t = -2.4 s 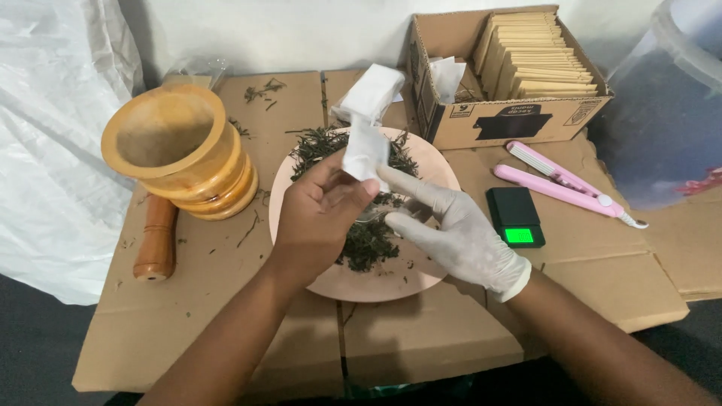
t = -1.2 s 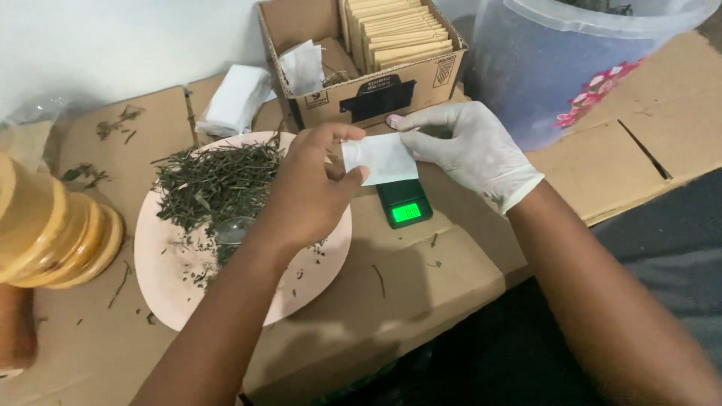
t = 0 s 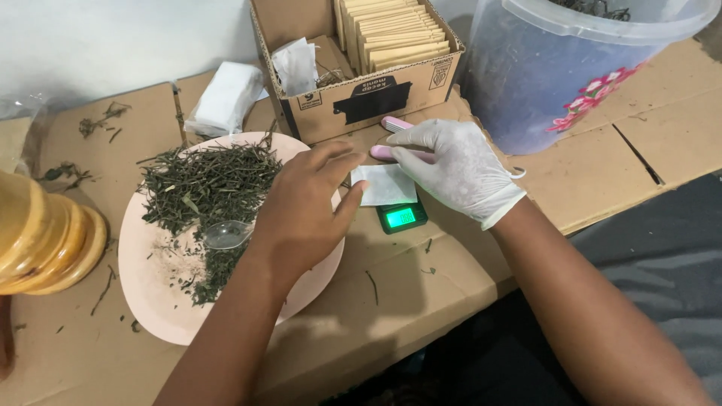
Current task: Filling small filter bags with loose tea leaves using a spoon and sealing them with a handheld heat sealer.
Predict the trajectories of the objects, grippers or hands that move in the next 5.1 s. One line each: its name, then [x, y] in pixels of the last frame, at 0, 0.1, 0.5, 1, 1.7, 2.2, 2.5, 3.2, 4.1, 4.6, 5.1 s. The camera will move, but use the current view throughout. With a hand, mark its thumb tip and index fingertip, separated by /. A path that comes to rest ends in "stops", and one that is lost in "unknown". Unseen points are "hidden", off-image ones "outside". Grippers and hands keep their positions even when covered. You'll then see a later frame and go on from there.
white filter bag: [385, 185] [385, 185] [385, 185] [385, 185] [385, 185] [385, 185] [385, 185] [379, 190] [361, 156] [363, 158] [362, 165]
left hand: [359, 184]/[365, 156] [359, 186]/[366, 158] [361, 189]/[365, 161] [363, 191]/[366, 164] [364, 193]/[370, 165] [365, 196]/[371, 166] [365, 198]/[371, 169] [365, 198]/[371, 169] [348, 162]/[304, 112] [342, 176]/[347, 167] [355, 170]/[349, 141]
right hand: [385, 158]/[375, 146] [387, 160]/[374, 149] [387, 160]/[373, 152] [382, 165]/[371, 156] [383, 163]/[370, 157] [381, 163]/[368, 158] [383, 164]/[370, 159] [382, 181]/[371, 165] [361, 154]/[367, 142] [377, 142]/[366, 126] [393, 150]/[378, 104]

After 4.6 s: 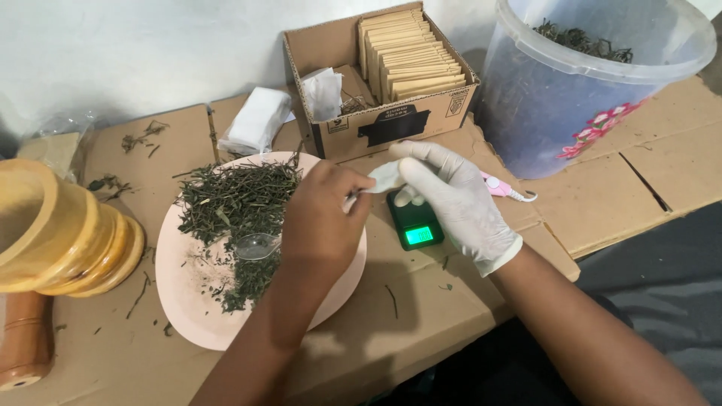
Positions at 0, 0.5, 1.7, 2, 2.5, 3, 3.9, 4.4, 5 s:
white filter bag: [385, 177] [383, 184] [378, 179] [382, 192] [382, 195] [383, 195] [374, 199] [380, 206] [381, 206]
pink handheld heat sealer: [490, 183] [490, 183] [424, 165] [414, 175] [414, 174] [412, 175] [411, 175] [402, 182] [403, 180]
left hand: [363, 194]/[369, 185] [377, 188]/[371, 162] [369, 181]/[369, 170] [370, 187]/[374, 172] [369, 182]/[375, 170] [369, 185]/[374, 172] [396, 200]/[387, 161] [387, 194]/[378, 178] [390, 187]/[377, 177]
right hand: [400, 164]/[388, 149] [414, 171]/[401, 129] [406, 194]/[410, 139] [397, 201]/[402, 152] [397, 199]/[400, 155] [399, 196]/[401, 156] [401, 193]/[398, 160] [394, 198]/[393, 170] [394, 196]/[395, 172]

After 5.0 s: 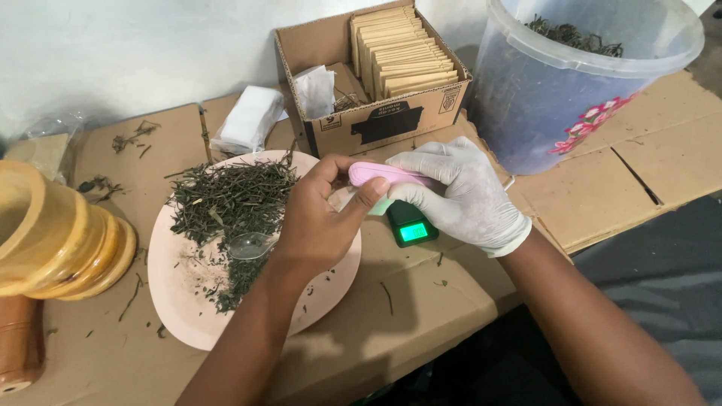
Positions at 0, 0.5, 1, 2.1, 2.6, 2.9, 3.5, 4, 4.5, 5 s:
white filter bag: [375, 202] [366, 173] [353, 140] [320, 37] [299, 25] [308, 30] [317, 30] [329, 34] [323, 41] [314, 44]
pink handheld heat sealer: [397, 176] [407, 153] [423, 161] stops
white filter bag: hidden hidden hidden hidden [323, 74] [323, 74] [323, 67] [320, 41] [315, 45] [310, 49]
left hand: [383, 183]/[370, 173] [371, 174]/[354, 143] [338, 151]/[328, 130] [306, 37]/[311, 20] [292, 40]/[301, 36] [290, 69]/[299, 78] [282, 52]/[315, 55] [302, 23]/outside [306, 22]/[308, 47] [299, 30]/[313, 35]
right hand: [388, 192]/[388, 168] [393, 171]/[394, 133] [402, 155]/[400, 111] [333, 15]/outside [311, 17]/[311, 26] [320, 16]/[321, 29] [330, 14]/[321, 23] [325, 12]/[313, 20] [315, 22]/[309, 29] [316, 26]/[306, 31]

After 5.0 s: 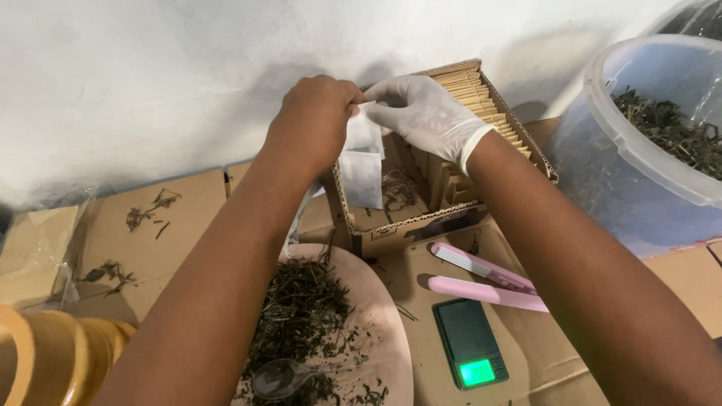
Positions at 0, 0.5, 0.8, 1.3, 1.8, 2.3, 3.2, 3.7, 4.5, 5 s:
white filter bag: [364, 124] [358, 126] [358, 141] [366, 126] [358, 112] [365, 134] [357, 136] stops
white filter bag: [361, 179] [360, 171] [365, 155] [368, 139] [358, 123] [368, 146] hidden hidden hidden [353, 170]
white filter bag: [361, 136] [354, 135] [350, 148] [354, 141] [352, 119] [356, 142] hidden hidden hidden hidden
small bunch of tea stems: [396, 191] [396, 191] [396, 191] [396, 191] [396, 191] [396, 191] [396, 191] [388, 195] [377, 129] [343, 141]
left hand: [348, 109]/[363, 111] [351, 116]/[360, 119] [351, 116]/[366, 125] [341, 106]/[360, 105] [334, 99]/[349, 84] [326, 121]/[358, 109] [349, 165]/[352, 161] [354, 158]/[363, 160] [368, 133]/[379, 128] [329, 110]/[365, 123]
right hand: [371, 110]/[358, 112] [366, 153]/[369, 151] [362, 127]/[372, 126] [384, 116]/[389, 103] [379, 129]/[379, 132] [389, 114]/[381, 114] [367, 133]/[373, 124] [388, 192]/[395, 172] [374, 155]/[383, 141] [340, 102]/[345, 117]

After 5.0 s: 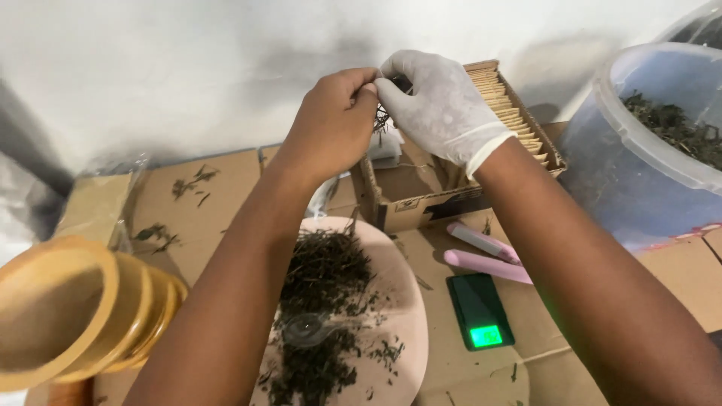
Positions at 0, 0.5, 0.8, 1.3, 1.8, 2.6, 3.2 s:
small bunch of tea stems: [382, 113] [286, 217] [280, 242] [293, 248] hidden hidden hidden
left hand: [371, 87]/[400, 101] [278, 232]/[280, 182] [275, 266]/[263, 219] [272, 262]/[276, 237] [272, 260]/[282, 248] [267, 262]/[283, 250] [269, 253]/[283, 235]
right hand: [380, 82]/[381, 97] [282, 203]/[281, 198] [283, 239]/[292, 227] [308, 235]/[301, 220] [310, 238]/[300, 228] [330, 267]/[326, 257] [326, 217]/[315, 202]

